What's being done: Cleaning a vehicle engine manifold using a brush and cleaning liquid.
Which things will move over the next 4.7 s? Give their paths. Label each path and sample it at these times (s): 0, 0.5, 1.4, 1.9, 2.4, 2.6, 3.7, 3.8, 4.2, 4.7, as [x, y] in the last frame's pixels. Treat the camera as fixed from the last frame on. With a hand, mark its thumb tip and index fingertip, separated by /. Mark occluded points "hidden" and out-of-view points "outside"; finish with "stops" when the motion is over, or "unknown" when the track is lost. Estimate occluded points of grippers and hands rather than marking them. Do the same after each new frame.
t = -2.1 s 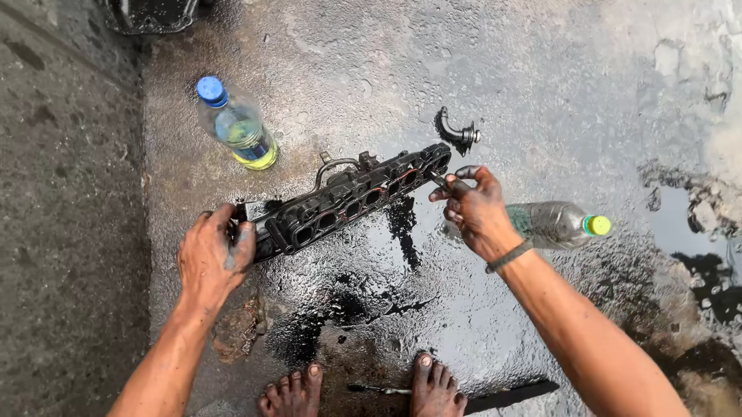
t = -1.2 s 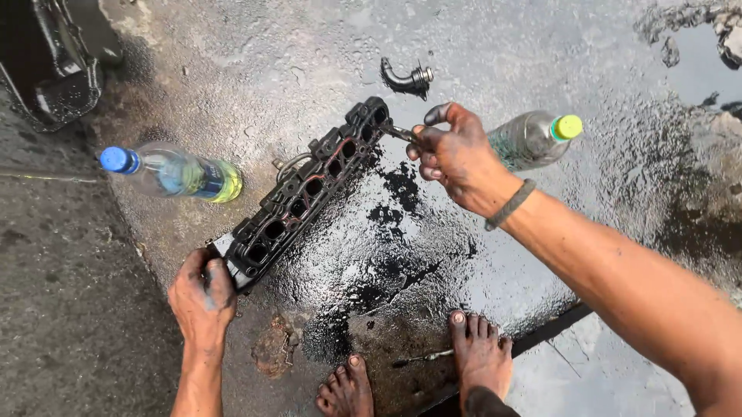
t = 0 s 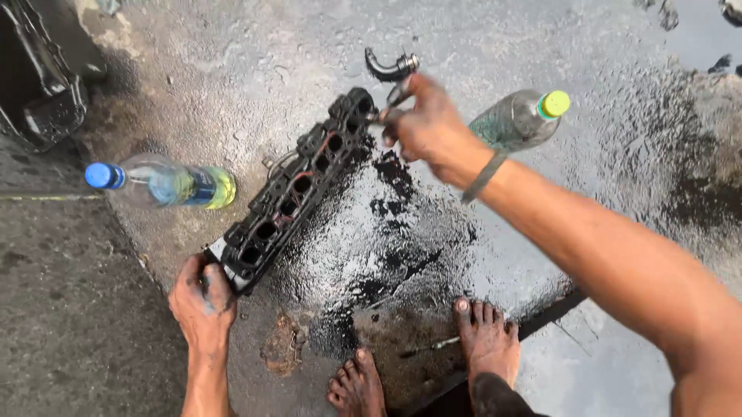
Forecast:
black engine intake manifold: [294, 191] [308, 191] [298, 186] [304, 190] [300, 186] [304, 188] [310, 186] [309, 186] [305, 192] [316, 190]
dark greasy toothbrush: [378, 120] [396, 124] [384, 113] [368, 145] [352, 132] [346, 138] [372, 128] [376, 123] [376, 126] [362, 134]
left hand: [207, 265]/[210, 254] [221, 259]/[219, 250] [219, 259]/[215, 251] [225, 255]/[216, 250] [222, 257]/[216, 253] [224, 258]/[217, 251] [227, 253]/[225, 252] [228, 254]/[224, 252] [232, 254]/[214, 245] [244, 249]/[238, 244]
right hand: [383, 119]/[392, 106] [404, 126]/[405, 107] [395, 113]/[404, 98] [382, 151]/[379, 139] [385, 147]/[373, 138] [371, 151]/[368, 146] [396, 132]/[388, 121] [406, 125]/[389, 116] [399, 130]/[386, 122] [380, 141]/[384, 135]

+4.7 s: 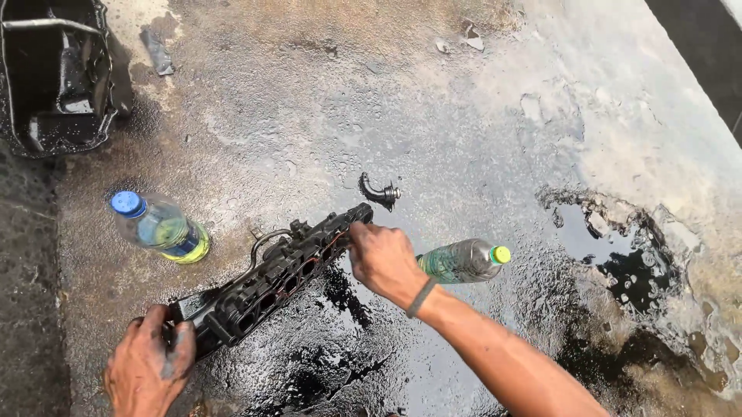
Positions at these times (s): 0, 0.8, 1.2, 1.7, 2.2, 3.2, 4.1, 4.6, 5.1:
black engine intake manifold: [275, 276] [279, 282] [274, 282] [285, 279] [269, 290] [272, 288] [270, 288] [248, 280] [265, 276]
dark greasy toothbrush: [345, 236] [356, 246] [353, 249] [365, 248] [352, 261] [360, 253] [350, 253] hidden hidden
left hand: [182, 325]/[171, 319] [187, 330]/[169, 319] [178, 336]/[159, 327] [187, 334]/[166, 325] [183, 334]/[162, 329] [187, 333]/[162, 318] [177, 335]/[157, 333] [136, 348]/[121, 335] [163, 338]/[152, 330]
right hand: [358, 245]/[363, 241] [352, 252]/[356, 244] [362, 252]/[370, 247] [358, 261]/[363, 255] [355, 264]/[364, 259] [361, 254]/[373, 250] [352, 252]/[361, 249] [346, 245]/[351, 235] [359, 253]/[359, 241]

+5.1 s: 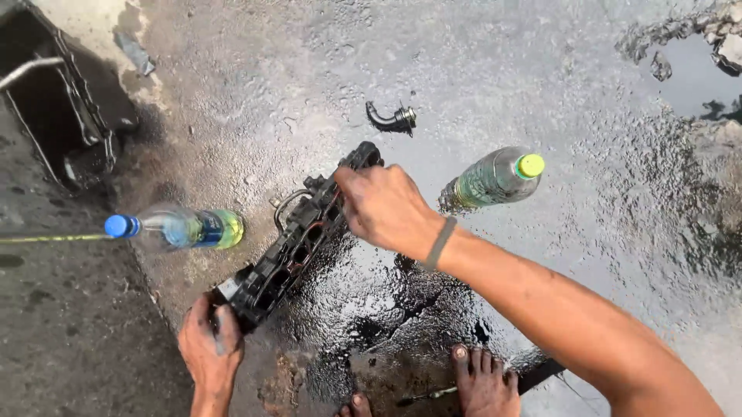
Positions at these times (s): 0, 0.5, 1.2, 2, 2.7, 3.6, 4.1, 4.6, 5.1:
dark greasy toothbrush: hidden hidden [377, 206] [357, 205] [358, 224] [320, 253] [332, 244] [322, 239] [335, 234]
right hand: [358, 201]/[353, 190] [361, 195]/[360, 193] [385, 212]/[395, 207] [362, 238]/[348, 227] [402, 240]/[401, 237] [334, 259]/[345, 260] [362, 257]/[349, 251] [338, 246]/[333, 243] [342, 235]/[351, 236]

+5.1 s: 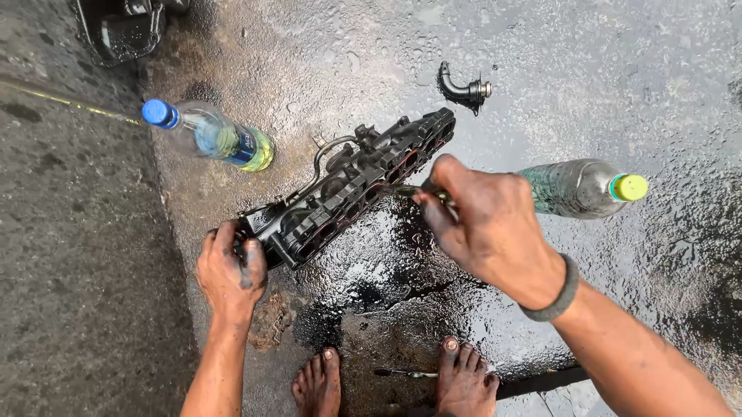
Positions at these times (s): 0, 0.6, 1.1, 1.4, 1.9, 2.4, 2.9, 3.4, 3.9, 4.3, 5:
dark greasy toothbrush: [412, 191] [411, 188] [409, 208] [411, 206] [399, 213] [418, 190] [394, 199] [400, 193] [409, 228] [393, 206] [405, 206]
left hand: [251, 243]/[237, 222] [250, 241]/[237, 224] [251, 241]/[238, 224] [250, 242]/[239, 225] [249, 242]/[238, 226] [250, 242]/[240, 228] [252, 242]/[240, 226] [250, 240]/[240, 223] [258, 238]/[245, 225] [260, 234]/[241, 219] [267, 227]/[251, 213]
right hand: [418, 194]/[430, 199] [415, 187]/[432, 190] [435, 219]/[434, 203] [462, 228]/[448, 216] [420, 252]/[420, 226] [444, 196]/[430, 188] [442, 220]/[415, 199] [446, 216]/[428, 203] [468, 256]/[449, 241] [427, 216]/[412, 210] [424, 213]/[412, 209]

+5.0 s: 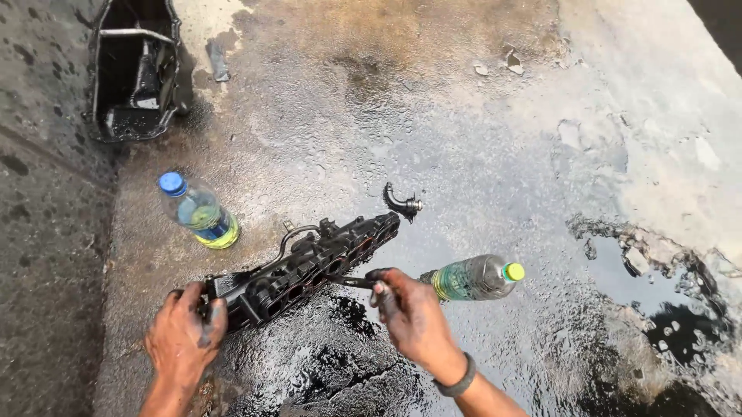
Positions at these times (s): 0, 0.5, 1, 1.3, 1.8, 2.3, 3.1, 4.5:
black engine intake manifold: [304, 269] [302, 272] [292, 282] [302, 272] [305, 266] stops
dark greasy toothbrush: [357, 283] [341, 282] [345, 293] [347, 292] [333, 282] [349, 285] [317, 287] [313, 292]
left hand: [217, 302]/[200, 288] [222, 303]/[205, 290] [206, 317]/[184, 297] [204, 310]/[190, 293] [200, 311]/[191, 296] [195, 307]/[186, 293] [196, 304]/[189, 291] [199, 301]/[187, 290]
right hand: [372, 289]/[362, 286] [355, 290]/[349, 285] [361, 298]/[361, 296] [366, 300]/[358, 299] [342, 296]/[340, 293] [361, 295]/[357, 294] [329, 293]/[316, 302] [323, 292]/[311, 300]

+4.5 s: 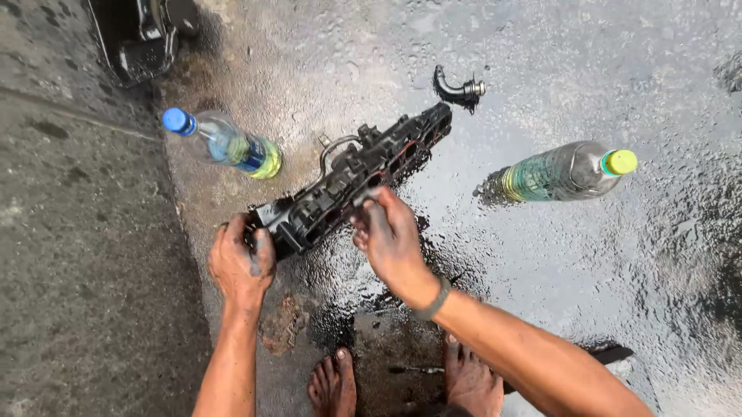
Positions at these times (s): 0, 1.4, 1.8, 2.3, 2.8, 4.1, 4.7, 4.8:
dark greasy toothbrush: [361, 208] [386, 192] [373, 193] [380, 195] [369, 193] [358, 185] [371, 184] [370, 186]
right hand: [372, 207]/[360, 217] [387, 186]/[393, 186] [368, 192]/[378, 190] [382, 187]/[389, 184] [371, 189]/[379, 188] [362, 189]/[371, 186] [373, 182]/[381, 182] [372, 183]/[380, 181]

